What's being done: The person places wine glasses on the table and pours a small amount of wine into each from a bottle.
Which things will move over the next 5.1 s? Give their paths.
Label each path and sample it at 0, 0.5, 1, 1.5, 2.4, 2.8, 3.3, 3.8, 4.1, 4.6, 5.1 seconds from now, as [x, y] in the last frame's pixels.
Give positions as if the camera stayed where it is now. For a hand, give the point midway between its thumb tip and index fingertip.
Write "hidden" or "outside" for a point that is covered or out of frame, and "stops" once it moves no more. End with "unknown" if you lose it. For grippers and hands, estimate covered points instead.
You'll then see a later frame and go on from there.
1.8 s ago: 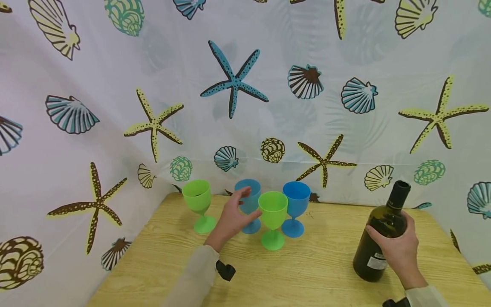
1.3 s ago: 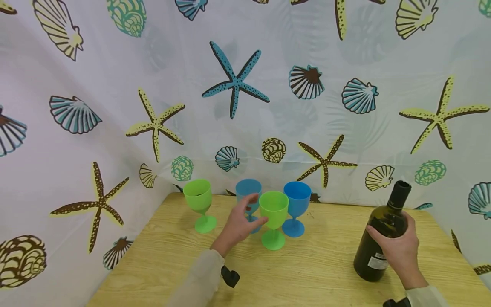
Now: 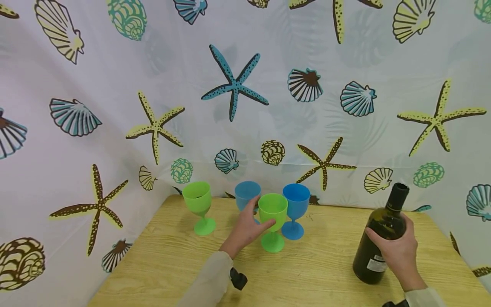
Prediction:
green plastic goblet: [272, 219] [272, 219] [273, 219] [273, 219] [276, 226] [280, 230] [284, 234] [292, 238] [293, 241] stops
left hand: [253, 201] [254, 200] [255, 199] [255, 199] [258, 205] [262, 208] [265, 211] [272, 214] [272, 216] stops

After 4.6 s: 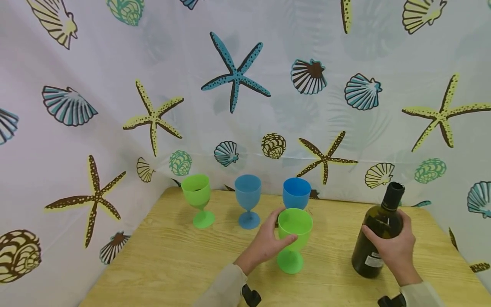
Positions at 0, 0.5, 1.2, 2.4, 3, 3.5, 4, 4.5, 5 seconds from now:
dark green wine bottle: [377, 235] [373, 235] [365, 237] [373, 238] [374, 233] [373, 230] [374, 227] stops
right hand: [352, 209] [341, 213] [329, 221] [321, 222] [323, 221] [323, 220] [323, 218] stops

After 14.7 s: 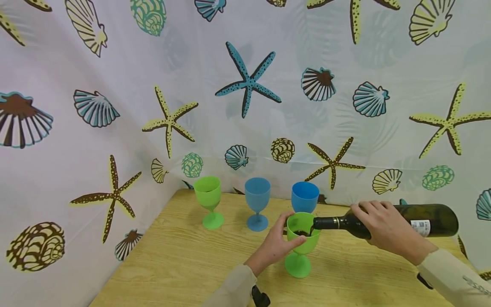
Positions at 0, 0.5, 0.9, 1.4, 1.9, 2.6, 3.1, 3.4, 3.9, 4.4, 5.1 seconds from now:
dark green wine bottle: [387, 223] [387, 225] [383, 238] [378, 246] [378, 247] [379, 248] [384, 250] [385, 248] [386, 245] [384, 237] [383, 234]

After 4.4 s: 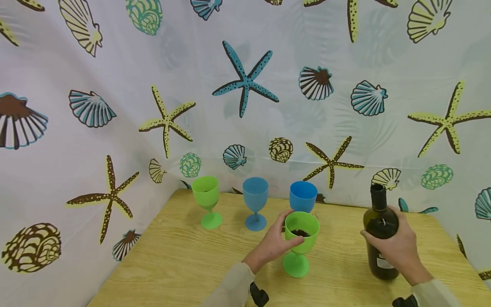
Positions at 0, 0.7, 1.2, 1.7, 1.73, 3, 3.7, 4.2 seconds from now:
green plastic goblet: [300, 241] [301, 241] [300, 241] [296, 241] [296, 241] [252, 233] [220, 228] [203, 226]
left hand: [280, 215] [280, 215] [282, 216] [279, 215] [278, 215] [236, 210] [206, 206] [191, 205]
right hand: [348, 210] [356, 206] [359, 207] stops

